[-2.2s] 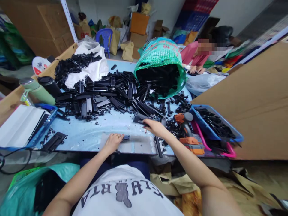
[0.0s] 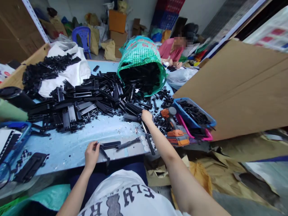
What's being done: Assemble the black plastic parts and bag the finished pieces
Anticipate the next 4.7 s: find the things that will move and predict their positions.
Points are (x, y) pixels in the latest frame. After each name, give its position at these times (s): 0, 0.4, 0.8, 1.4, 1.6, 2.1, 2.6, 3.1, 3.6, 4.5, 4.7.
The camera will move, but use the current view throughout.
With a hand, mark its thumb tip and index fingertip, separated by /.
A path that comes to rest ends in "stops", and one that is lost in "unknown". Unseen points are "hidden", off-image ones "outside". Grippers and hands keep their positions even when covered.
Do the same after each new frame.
black plastic plate with hinged arm: (110, 145) (110, 145) (110, 145) (110, 146) (110, 146) (110, 146) (111, 149) (111, 170) (101, 157) (109, 141) (110, 143)
black slotted plastic plate: (129, 144) (129, 144) (129, 144) (129, 144) (129, 144) (129, 145) (124, 147) (119, 160) (107, 150) hidden hidden
thin metal pin with black head: hidden hidden (134, 120) (124, 131) (119, 141) hidden hidden hidden hidden hidden hidden
left hand: (99, 145)/(98, 143) (95, 143)/(95, 142) (96, 145)/(95, 144) (101, 148)/(103, 145) (100, 149)/(103, 146) (119, 152)/(117, 141) (114, 148)/(108, 149) (103, 169)/(112, 166) (92, 149)/(100, 160) (110, 147)/(106, 135) (110, 145)/(107, 134)
right hand: (144, 114)/(142, 112) (142, 116)/(142, 114) (134, 121)/(134, 120) (123, 133)/(122, 132) (120, 141)/(118, 141) (121, 150)/(118, 143) (124, 152)/(129, 146) (120, 152)/(111, 142) (110, 149)/(111, 153) (162, 67)/(174, 62) (204, 50)/(187, 38)

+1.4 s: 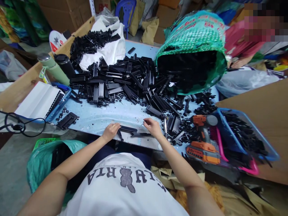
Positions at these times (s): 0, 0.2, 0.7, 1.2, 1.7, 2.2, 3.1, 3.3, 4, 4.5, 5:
black plastic plate with hinged arm: (127, 129) (128, 129) (127, 129) (128, 132) (129, 149) (120, 135) (129, 124) (129, 127) (125, 117) (128, 111) (128, 111)
black slotted plastic plate: (142, 135) (142, 135) (144, 135) (140, 136) (136, 144) (125, 132) hidden hidden hidden hidden hidden
black slotted plastic plate: (154, 112) (154, 112) (154, 112) (154, 112) (154, 112) (154, 112) (154, 112) (154, 112) (151, 112) (142, 112) (131, 129)
thin metal pin with black head: (144, 121) (138, 128) hidden hidden hidden hidden hidden hidden hidden hidden hidden
left hand: (120, 127)/(121, 126) (119, 128)/(121, 126) (135, 137)/(135, 127) (132, 132)/(126, 131) (123, 145)/(129, 146) (115, 125)/(119, 137) (130, 130)/(129, 118) (129, 128)/(129, 118) (128, 123)/(128, 114) (108, 102)/(104, 99) (77, 99)/(74, 98)
right hand: (144, 123)/(142, 121) (139, 128)/(137, 127) (137, 136)/(136, 130) (140, 139)/(146, 136) (142, 137)/(134, 126) (132, 132)/(129, 135) (244, 52)/(268, 47) outside (152, 111)/(152, 110) (140, 117)/(140, 109) (130, 133)/(129, 124)

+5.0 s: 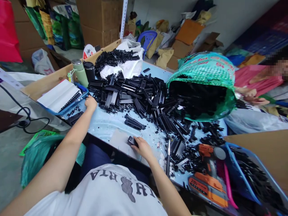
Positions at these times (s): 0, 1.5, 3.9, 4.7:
black slotted plastic plate: (133, 142) (138, 135) (131, 145) (136, 144)
small black plastic arm: (89, 97) (132, 133) hidden (130, 148)
left hand: (92, 101)/(89, 99) (131, 135)/(134, 130) (129, 143)/(128, 134) (125, 140)/(125, 132)
right hand: (132, 146)/(133, 136) (137, 139)/(136, 129) (138, 152)/(143, 147) (139, 152)/(143, 149)

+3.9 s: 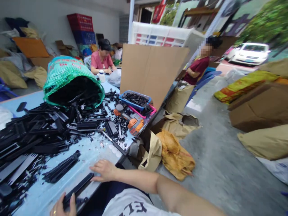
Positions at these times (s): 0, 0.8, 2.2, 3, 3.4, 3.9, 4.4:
black slotted plastic plate: (79, 188) (83, 179) (83, 181) (83, 181) (84, 180) (79, 186) (80, 187)
black slotted plastic plate: hidden hidden hidden (67, 119) (42, 154) (58, 184) (58, 207)
left hand: (73, 194)/(64, 189) (64, 202)/(54, 198) (70, 199)/(63, 196) (70, 200)/(66, 194) (74, 192)/(71, 185) (79, 187)/(81, 179) (88, 181)/(88, 173)
right hand: (91, 182)/(91, 169) (92, 179)/(93, 170) (136, 113)/(136, 97) (76, 115)/(79, 109) (74, 137)/(72, 137) (92, 159)/(94, 152) (100, 180)/(101, 174)

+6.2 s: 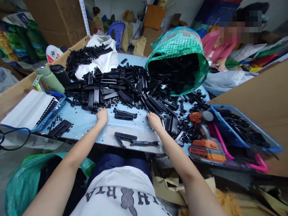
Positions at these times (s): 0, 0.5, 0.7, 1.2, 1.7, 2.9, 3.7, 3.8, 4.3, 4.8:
black slotted plastic plate: (126, 136) (126, 136) (126, 136) (126, 136) (126, 136) (125, 137) (125, 137) (124, 138) (128, 147) (135, 178)
black slotted plastic plate: (144, 143) (144, 143) (144, 143) (144, 143) (144, 143) (144, 143) (144, 143) (144, 143) (135, 149) (140, 177)
thin metal pin with black head: hidden (197, 94) (144, 119) (137, 136) (136, 136) hidden hidden hidden hidden hidden
left hand: (104, 112)/(104, 111) (108, 109)/(110, 106) (107, 109)/(110, 108) (112, 128)/(113, 127) (115, 132)/(117, 129) (126, 144)/(123, 144) (119, 142)/(117, 144) (120, 143)/(119, 142) (131, 142)/(125, 142) unknown
right hand: (149, 118)/(147, 117) (187, 97)/(190, 94) (150, 121)/(150, 119) (138, 136)/(137, 136) (137, 137)/(136, 137) (131, 142)/(129, 134) (117, 140)/(115, 133) (122, 144)/(120, 135) (144, 154)/(150, 151) (125, 155)/(120, 150)

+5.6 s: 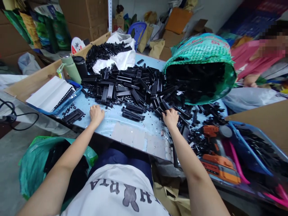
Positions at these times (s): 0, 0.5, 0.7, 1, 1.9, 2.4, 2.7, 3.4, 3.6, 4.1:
black slotted plastic plate: (162, 112) (160, 116) (154, 120) (148, 127) (144, 134) (141, 129) (137, 136) (138, 136) stops
small black plastic arm: hidden (103, 103) (99, 103) (129, 125) (137, 129) (135, 126) (128, 137) hidden hidden hidden
left hand: (103, 110)/(101, 107) (101, 105)/(101, 101) (101, 104)/(99, 100) (130, 127)/(129, 122) (138, 132)/(140, 125) (135, 126)/(137, 121) (128, 133)/(127, 125) (135, 136)/(139, 134) (136, 137)/(139, 133) (137, 137)/(139, 133)
right hand: (163, 113)/(165, 112) (162, 113)/(161, 114) (156, 118)/(155, 118) (146, 133)/(148, 126) (143, 134)/(141, 126) (139, 132)/(139, 122) (138, 116)/(135, 119) (131, 99)/(130, 91) (172, 103)/(174, 99) (184, 110)/(186, 111)

